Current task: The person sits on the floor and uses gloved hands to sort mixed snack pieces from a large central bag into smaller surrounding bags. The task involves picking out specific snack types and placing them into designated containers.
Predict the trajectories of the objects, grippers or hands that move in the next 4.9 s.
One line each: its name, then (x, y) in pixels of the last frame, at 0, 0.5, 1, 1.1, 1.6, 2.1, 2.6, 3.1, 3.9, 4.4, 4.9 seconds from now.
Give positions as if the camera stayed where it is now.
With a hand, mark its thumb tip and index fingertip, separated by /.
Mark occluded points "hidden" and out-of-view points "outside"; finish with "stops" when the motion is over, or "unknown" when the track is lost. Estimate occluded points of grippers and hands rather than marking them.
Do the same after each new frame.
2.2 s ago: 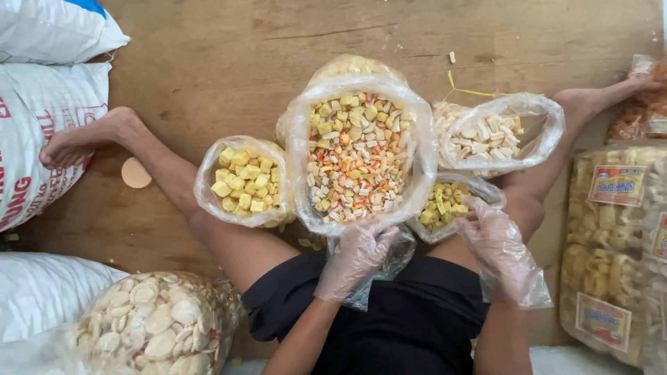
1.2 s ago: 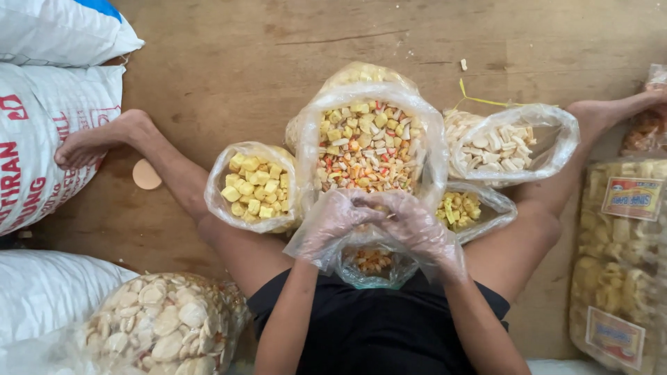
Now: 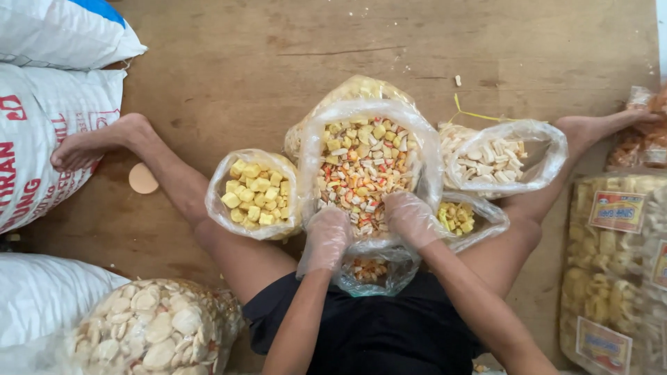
white snack piece: hidden hidden hidden hidden (494, 176) (479, 186) (464, 197) hidden hidden hidden hidden
yellow snack cube: hidden hidden hidden hidden hidden hidden hidden hidden hidden (379, 165) (390, 197)
left hand: (338, 221)/(338, 226) (369, 216)/(363, 226) (381, 211)/(384, 210) (381, 211)/(383, 207) (351, 206)/(356, 217) (388, 227)/(385, 216) (378, 228)/(377, 224) (368, 202)/(361, 196) (347, 166)/(344, 152) (364, 178)/(350, 166) (382, 210)/(373, 205)
right hand: (393, 218)/(396, 224) (386, 215)/(396, 210) (390, 212)/(390, 214) (390, 212)/(391, 216) (497, 178)/(498, 175) (439, 210)/(438, 189) (470, 200)/(467, 188) (415, 195)/(410, 181) (391, 151)/(393, 139) (374, 181)/(374, 167) (385, 199)/(382, 189)

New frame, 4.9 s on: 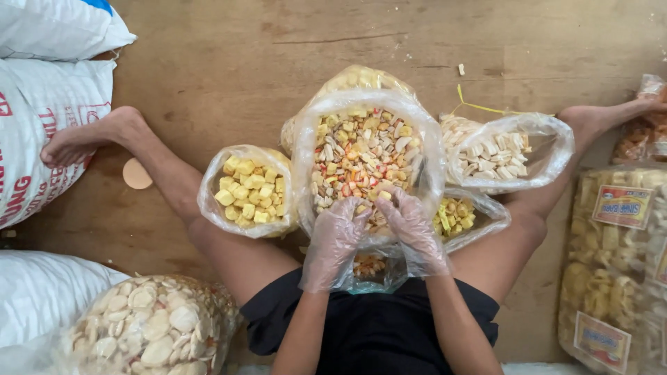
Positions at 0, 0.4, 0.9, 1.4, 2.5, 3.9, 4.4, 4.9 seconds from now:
yellow snack cube: (385, 195) (457, 214) hidden hidden hidden hidden hidden hidden
yellow snack piece: (361, 209) (351, 213) (376, 225) hidden hidden hidden hidden hidden
left hand: (375, 209)/(366, 203) (362, 219)/(353, 207) (385, 235)/(378, 227) (397, 246)/(394, 230) (384, 247)/(371, 254) (350, 176)/(344, 171) (348, 182)/(346, 186) (364, 215)/(361, 222)
right hand: (379, 197)/(376, 186) (446, 199)/(447, 196) (424, 239)/(432, 204) (436, 245)/(433, 226) (445, 228)/(449, 207) (442, 224)/(459, 240) (373, 189)/(366, 179) (347, 166)/(356, 168)

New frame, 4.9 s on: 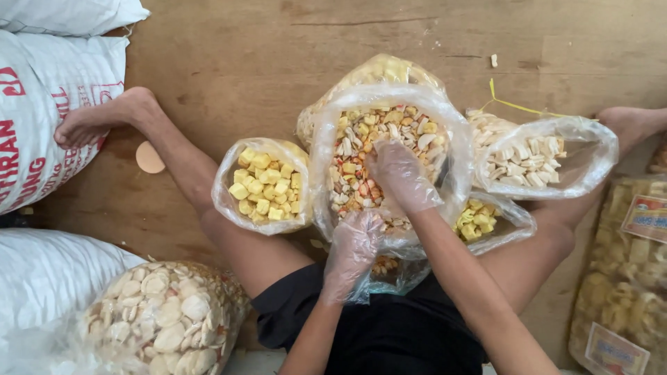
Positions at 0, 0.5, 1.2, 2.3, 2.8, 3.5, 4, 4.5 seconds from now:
left hand: (381, 219)/(378, 226) (374, 219)/(375, 222) (389, 261)/(392, 253) (445, 264)/(431, 263) (475, 260)/(471, 249) (378, 204)/(374, 201) (345, 180)/(336, 161) (341, 174)/(335, 164)
right hand: (365, 164)/(374, 165) (371, 170)/(386, 184) (381, 179)/(377, 169) (479, 229)/(478, 220) (533, 212)/(484, 221) (392, 199)/(394, 183) (392, 180)/(396, 171) (382, 182)/(384, 175)

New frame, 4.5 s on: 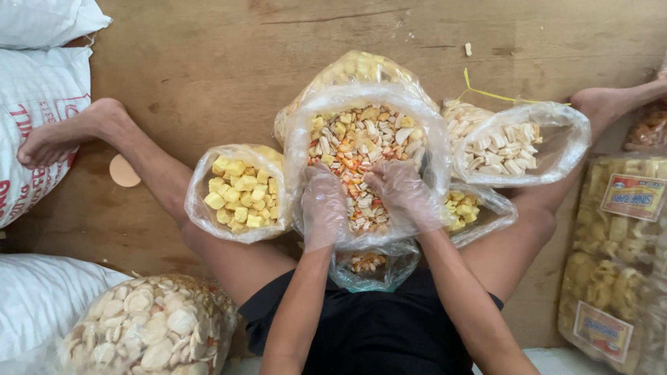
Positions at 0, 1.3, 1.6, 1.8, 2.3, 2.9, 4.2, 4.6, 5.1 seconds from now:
left hand: (324, 178)/(318, 168) (328, 197)/(328, 180) (324, 197)/(319, 187) (326, 192)/(325, 178) (324, 180)/(321, 178) (343, 189)/(337, 183) (347, 209)/(347, 216) (345, 215)/(349, 220) (337, 212)/(343, 206)
right hand: (366, 184)/(368, 176) (466, 226)/(479, 241) (467, 218)/(460, 220) (444, 226)/(447, 220) (461, 230)/(464, 204) (509, 214)/(491, 192) (351, 207)/(364, 200) (356, 208)/(367, 208) (361, 216)/(363, 209)

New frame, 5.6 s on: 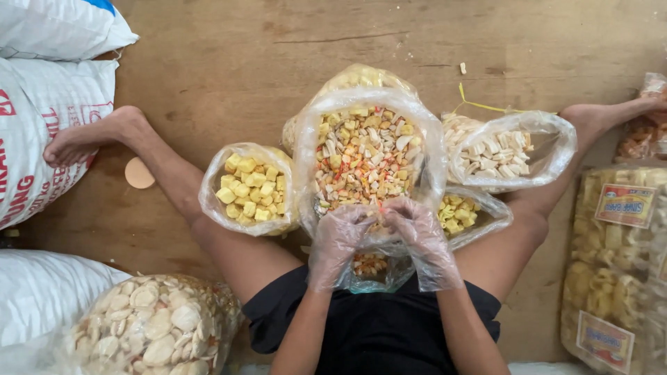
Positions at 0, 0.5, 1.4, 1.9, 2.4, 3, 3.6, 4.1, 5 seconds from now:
red-orange snack piece: hidden hidden hidden hidden (372, 212) (366, 212) (361, 224) (356, 225) hidden
left hand: (379, 215)/(376, 212) (382, 227)/(383, 223) (345, 201)/(343, 191) (356, 208)/(351, 208) (376, 215)/(375, 208) (360, 213)/(356, 205) (359, 220)/(362, 220) (362, 234)/(357, 228) (333, 194)/(335, 204)
right hand: (380, 213)/(377, 211) (422, 224)/(416, 215) (375, 216)/(373, 209) (381, 205)/(378, 201) (366, 215)/(363, 206) (379, 220)/(373, 202) (358, 232)/(361, 220) (371, 220)/(373, 211) (365, 190)/(368, 184)

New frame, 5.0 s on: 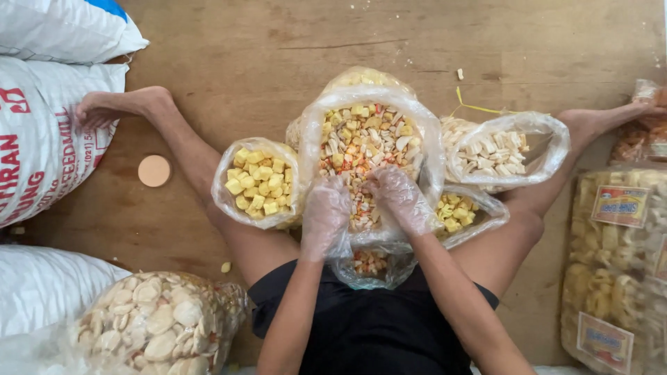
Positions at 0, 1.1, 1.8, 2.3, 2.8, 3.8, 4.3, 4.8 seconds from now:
left hand: (334, 191)/(336, 201) (325, 168)/(333, 166) (363, 190)/(360, 181) (368, 233)/(364, 215) (366, 252)/(372, 236) (361, 184)/(358, 185) (371, 188)/(369, 187) (392, 199)/(386, 193)
right hand: (364, 189)/(367, 184) (378, 178)/(377, 178) (389, 196)/(392, 196) (393, 245)/(387, 236) (385, 227)/(376, 215) (371, 197)/(365, 191) (372, 203)/(369, 197) (380, 198)/(376, 189)

